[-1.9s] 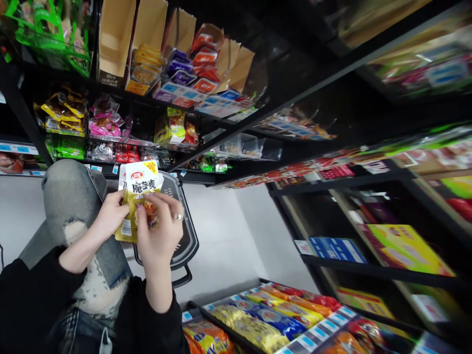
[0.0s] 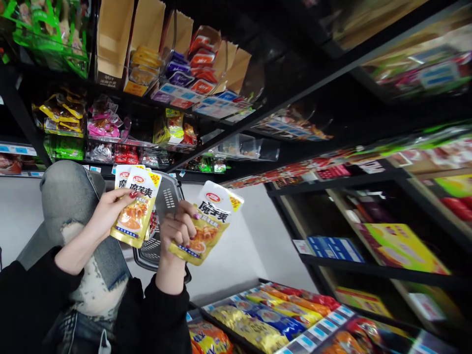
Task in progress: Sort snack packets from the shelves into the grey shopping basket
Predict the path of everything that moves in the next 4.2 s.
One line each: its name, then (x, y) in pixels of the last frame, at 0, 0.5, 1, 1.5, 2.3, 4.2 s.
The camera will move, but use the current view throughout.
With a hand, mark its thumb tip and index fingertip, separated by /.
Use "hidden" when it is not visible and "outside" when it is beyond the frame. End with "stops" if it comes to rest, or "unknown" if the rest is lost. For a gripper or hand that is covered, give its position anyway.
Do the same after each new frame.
stack of gold and white snack packets: (135, 205) (135, 205) (138, 205) (148, 211) (136, 200) (143, 205)
gold and white snack packet: (206, 222) (179, 205) hidden hidden hidden hidden
left hand: (137, 196)/(138, 194) (139, 195)/(142, 195) (143, 203)/(144, 197) (143, 206)/(143, 184) (147, 211)/(137, 192) (148, 211)/(149, 201)
right hand: (192, 211)/(193, 216) (191, 210)/(183, 210) (156, 198)/(163, 194) (147, 198)/(146, 192) (159, 197)/(161, 196) (174, 196)/(168, 191)

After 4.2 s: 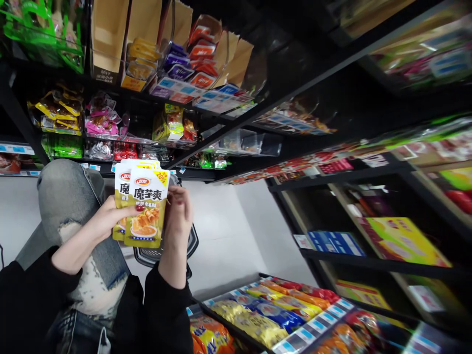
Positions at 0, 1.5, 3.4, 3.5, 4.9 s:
stack of gold and white snack packets: (142, 204) (144, 207) (142, 205) (144, 206) (132, 195)
left hand: (146, 210)/(147, 200) (146, 210)/(148, 204) (145, 206)/(146, 203) (146, 207)/(147, 204) (139, 199)/(134, 196)
right hand: (172, 194)/(166, 189) (159, 192)/(151, 193) unknown

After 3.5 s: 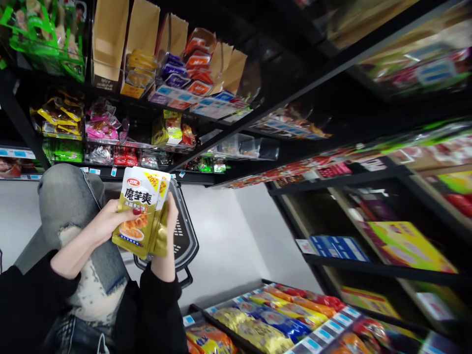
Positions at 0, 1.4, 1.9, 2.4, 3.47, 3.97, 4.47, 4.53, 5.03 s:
stack of gold and white snack packets: (143, 210) (131, 199) (142, 207) (140, 209) (135, 205) (144, 207) (143, 213) (142, 214) (135, 213)
left hand: (145, 211)/(146, 209) (138, 204)/(133, 200) (143, 208)/(143, 205) (142, 210)/(141, 206) (138, 204)/(138, 204) (144, 210)/(143, 204) (145, 210)/(145, 209) (145, 209)/(145, 210) (138, 200)/(139, 213)
right hand: (159, 196)/(155, 194) (182, 201)/(182, 202) (149, 206)/(143, 198) (170, 199)/(158, 187) (194, 201)/(196, 203) (154, 213)/(147, 204) unknown

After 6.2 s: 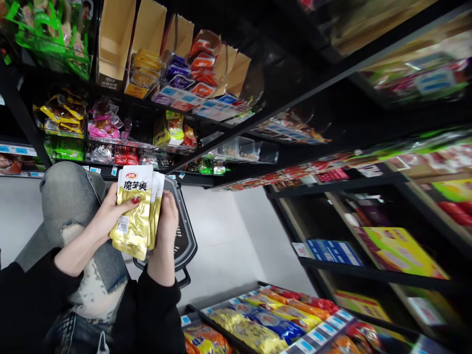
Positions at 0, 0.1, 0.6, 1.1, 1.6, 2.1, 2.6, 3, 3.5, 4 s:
stack of gold and white snack packets: (136, 210) (133, 207) (136, 202) (131, 196) (132, 197) (132, 199) (138, 200) (136, 204) stops
gold and white snack packet: hidden hidden hidden (189, 201) (202, 207) (176, 201) (175, 200) (174, 199) (174, 199) hidden
left hand: (141, 198)/(130, 187) (141, 199)/(127, 186) (138, 202)/(138, 187) (138, 200)/(135, 191) (140, 202)/(137, 192) (137, 204)/(140, 196) (145, 207)/(142, 199) (139, 202)/(143, 197) (140, 207)/(144, 199) (143, 206)/(138, 193)
right hand: (162, 195)/(154, 193) (158, 200)/(156, 191) (144, 204)/(154, 187) (182, 202)/(192, 198) (215, 210)/(197, 190) (176, 205)/(185, 201) (143, 211)/(159, 204) (161, 202)/(159, 201) (175, 201)/(171, 203) unknown

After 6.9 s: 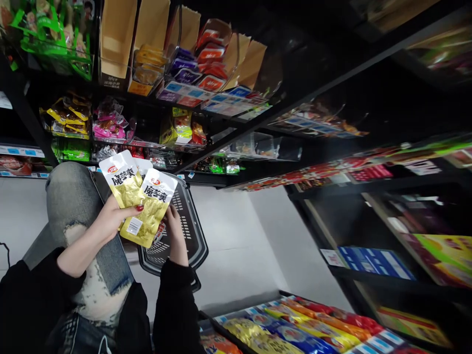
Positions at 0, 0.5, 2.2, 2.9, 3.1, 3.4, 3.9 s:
stack of gold and white snack packets: (139, 198) (130, 192) (145, 204) (143, 197) (135, 193) (132, 199) (139, 195)
gold and white snack packet: hidden (170, 211) hidden (197, 213) (147, 202) (153, 208) (168, 228)
left hand: (149, 207)/(141, 191) (144, 199)/(140, 191) (152, 223)/(143, 191) (146, 208)/(144, 191) (143, 208)/(142, 190) (145, 214)/(146, 189) (144, 205)/(137, 188)
right hand: (169, 203)/(160, 203) (176, 208)/(178, 203) (175, 206)/(171, 201) (190, 212)/(191, 208) (147, 211)/(146, 193) (150, 210)/(161, 205) (179, 223)/(181, 227)

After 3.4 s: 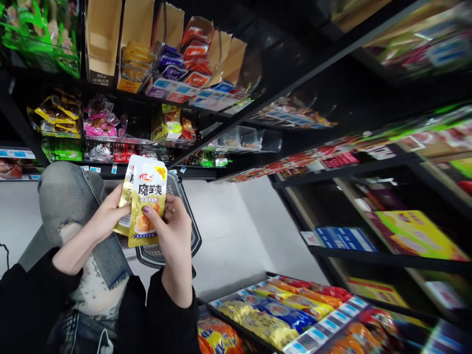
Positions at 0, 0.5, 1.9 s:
stack of gold and white snack packets: (128, 195) (134, 191) (137, 191)
gold and white snack packet: (147, 203) (163, 222) hidden
left hand: (140, 208)/(141, 185) (139, 200)/(132, 184) (134, 192)/(133, 181)
right hand: (145, 204)/(155, 199) (174, 217)/(175, 221) (130, 201)/(150, 190)

